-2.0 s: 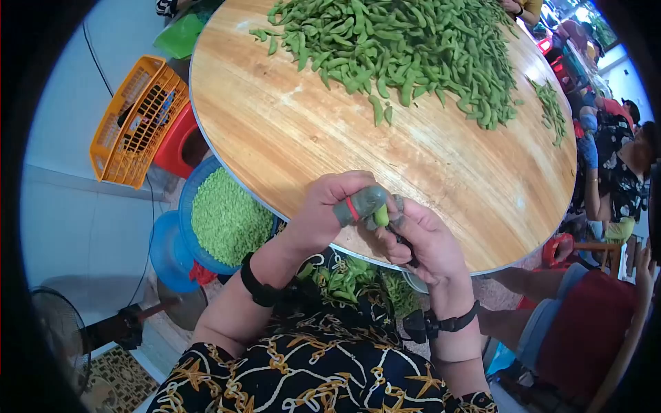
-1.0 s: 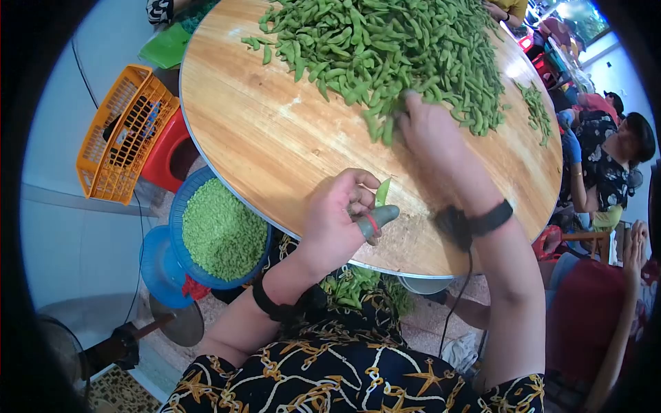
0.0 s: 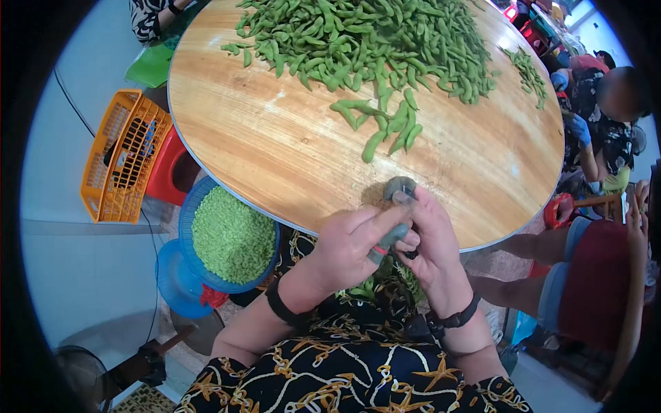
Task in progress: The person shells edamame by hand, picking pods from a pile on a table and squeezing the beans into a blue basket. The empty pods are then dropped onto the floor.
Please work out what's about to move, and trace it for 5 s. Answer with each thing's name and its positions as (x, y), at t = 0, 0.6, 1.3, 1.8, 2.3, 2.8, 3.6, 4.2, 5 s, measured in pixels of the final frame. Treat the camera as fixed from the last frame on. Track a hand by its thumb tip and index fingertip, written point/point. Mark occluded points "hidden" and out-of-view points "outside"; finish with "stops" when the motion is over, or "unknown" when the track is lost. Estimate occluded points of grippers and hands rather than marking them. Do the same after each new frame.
green edamame pod: (372, 146) (369, 147) (383, 207) (388, 215) (383, 189) (384, 187) (402, 240) (385, 273) hidden
green edamame pod: (413, 136) (413, 136) (413, 136) (413, 136) (413, 136) (413, 136) (413, 136) (413, 136) (398, 192)
left hand: (384, 238)/(408, 203) (342, 173)/(348, 160) (379, 190)/(382, 185) (389, 208)/(392, 192) (375, 188)/(381, 176) (380, 195)/(387, 181) (412, 230)/(397, 172) (354, 177)/(352, 162) (398, 196)/(403, 186)
right hand: (399, 198)/(393, 194) (370, 156)/(390, 155) (401, 206)/(388, 222) (396, 210)/(387, 221) (391, 211)/(399, 213) (381, 224)/(399, 226) (413, 204)/(407, 197) (403, 209)/(402, 207) (427, 193)/(414, 202)

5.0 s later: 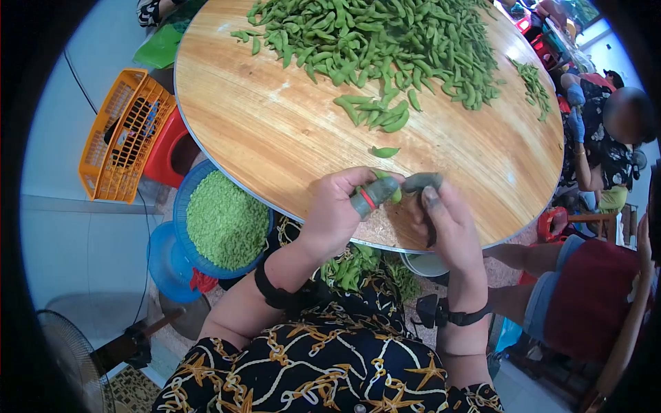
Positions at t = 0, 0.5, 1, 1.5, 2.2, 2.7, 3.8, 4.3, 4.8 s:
green edamame pod: (393, 190) (391, 205) (392, 181) (403, 234) hidden hidden hidden hidden hidden
green edamame pod: (385, 152) (385, 152) (385, 152) (385, 152) (379, 149) (377, 195) hidden hidden hidden
green edamame pod: hidden hidden hidden hidden hidden hidden hidden (413, 139) (393, 209)
left hand: (393, 193)/(399, 184) (392, 197)/(393, 196) (394, 197)/(388, 179) (379, 230)/(410, 208) (359, 182)/(357, 149) (371, 178)/(375, 179) (366, 164)/(366, 160) (383, 213)/(400, 203) (384, 195)/(380, 192)
right hand: (421, 192)/(409, 201) (406, 210)/(396, 229) (401, 205)/(397, 214) (407, 205)/(398, 208) (389, 164)/(398, 150) (395, 199)/(384, 217) (412, 123)/(406, 125) (421, 149)/(420, 141) (412, 210)/(400, 229)

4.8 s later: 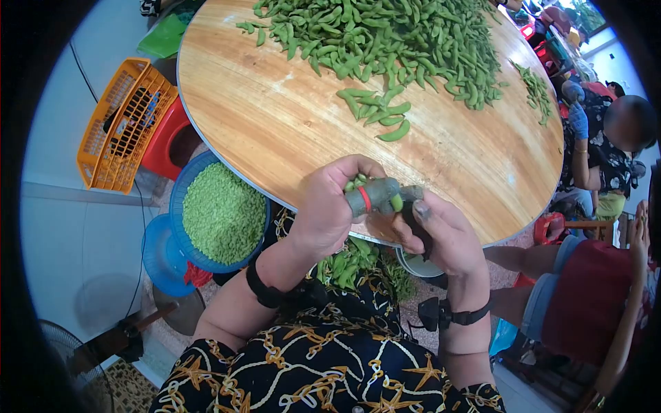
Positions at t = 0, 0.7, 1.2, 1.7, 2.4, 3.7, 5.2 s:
green edamame pod: (396, 201) (394, 213) (390, 188) hidden hidden hidden hidden
handful of green edamame pods: (374, 105) (374, 105) (374, 105) (374, 105) (374, 105) (374, 105) (384, 128)
left hand: (386, 187)/(383, 184) (402, 209)/(399, 200) (390, 198)/(389, 158) (383, 226)/(390, 209) (205, 192)/(210, 191) (237, 236)/(235, 232) (393, 264)/(428, 229)
right hand: (414, 203)/(402, 223) (403, 210)/(392, 223) (412, 185)/(405, 186) (406, 193)/(398, 197) (360, 257)/(357, 244) (439, 165)/(433, 163) (416, 140)/(421, 122)

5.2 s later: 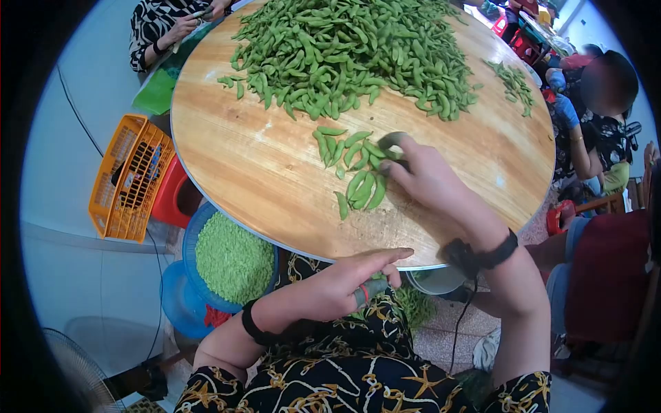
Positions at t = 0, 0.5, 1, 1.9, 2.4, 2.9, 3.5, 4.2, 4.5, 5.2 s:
green edamame pod: (342, 204) (342, 204) (356, 214) (384, 232) (374, 230) (373, 231) hidden hidden hidden hidden
green edamame pod: hidden hidden hidden hidden (380, 195) (380, 195) (380, 195) (380, 195) (381, 196) (380, 233)
left hand: (379, 286)/(409, 249) (327, 232)/(334, 202) (318, 198)/(337, 168) (372, 238)/(376, 209) (366, 219)/(364, 215) (386, 242)/(379, 234) (350, 253)/(360, 225) (315, 203)/(325, 206) (355, 207)/(364, 195) (372, 216)/(378, 222)
right hand: (388, 166)/(391, 148) (387, 235)/(395, 230) (343, 213)/(353, 209) (392, 227)/(389, 232) (389, 234)/(383, 252) (385, 245)/(380, 255) (370, 240)/(369, 236) (393, 204)/(393, 191) (386, 214)/(388, 205) (384, 236)/(372, 243)

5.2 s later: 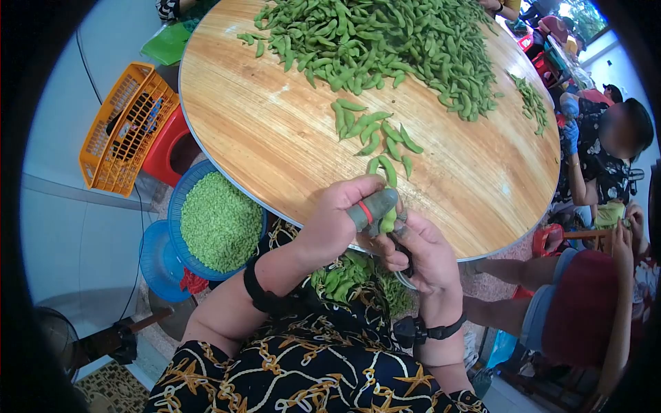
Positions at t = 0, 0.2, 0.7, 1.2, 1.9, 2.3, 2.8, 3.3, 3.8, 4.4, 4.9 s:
green edamame pod: (388, 218) (386, 217) (392, 200) (395, 218) (401, 246) hidden hidden hidden hidden hidden hidden
green edamame pod: (373, 167) (373, 167) (373, 167) (373, 167) (378, 177) (381, 183) (409, 210) (394, 219) (377, 213) (368, 242) (368, 242)
green edamame pod: hidden hidden hidden (375, 177) (375, 177) (375, 177) (375, 177) (375, 177) (375, 177) (379, 179) (371, 213)
left hand: (390, 198)/(393, 206) (396, 207)/(397, 204) (393, 191)/(398, 176) (380, 229)/(407, 205) (364, 209)/(374, 195) (355, 190)/(362, 186) (402, 203)/(417, 191) (387, 204)/(383, 200) (380, 230)/(378, 217) (364, 226)/(371, 209) (373, 202)/(378, 188)
right hand: (396, 221)/(382, 226) (389, 223)/(379, 229) (399, 207)/(391, 210) (404, 211)/(394, 218) (431, 205)/(420, 214) (393, 203)/(405, 196) (417, 205)/(405, 208) (401, 222)/(388, 233) (386, 227)/(379, 235) (390, 201)/(402, 200) (408, 201)/(408, 195)

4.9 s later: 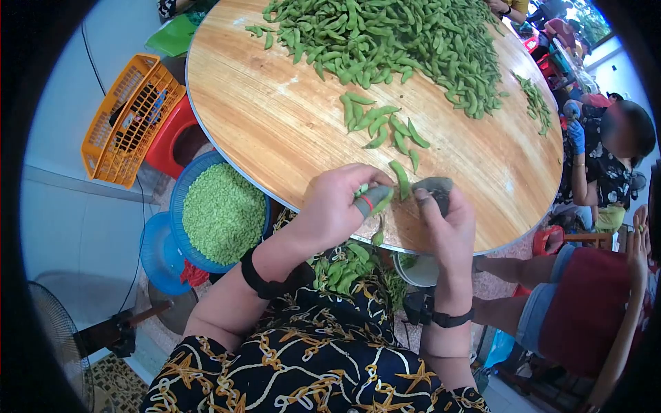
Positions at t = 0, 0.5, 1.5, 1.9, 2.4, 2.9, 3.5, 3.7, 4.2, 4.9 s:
green edamame pod: (381, 202) (385, 197) (394, 185) (385, 190) (384, 150) (404, 179) (402, 207) (406, 213) hidden hidden
green edamame pod: (402, 178) (398, 158) (411, 163) (411, 163) (411, 163) hidden hidden hidden (401, 177) (407, 176)
left hand: (381, 194)/(386, 180) (372, 202)/(383, 171) (391, 180)/(384, 178) (390, 191)/(384, 188) (391, 179)/(384, 155) (407, 200)/(412, 161) (399, 203)/(409, 190) (396, 198)/(402, 190) (377, 188)/(387, 175) (395, 169)/(409, 173)
right hand: (415, 193)/(416, 188) (405, 177)/(409, 170) (414, 201)/(392, 206) (397, 203)/(385, 218) (402, 181)/(398, 190) (417, 172)/(405, 168) (416, 190)/(411, 181) (426, 195)/(422, 190) (407, 190)/(423, 183) (409, 199)/(407, 190)

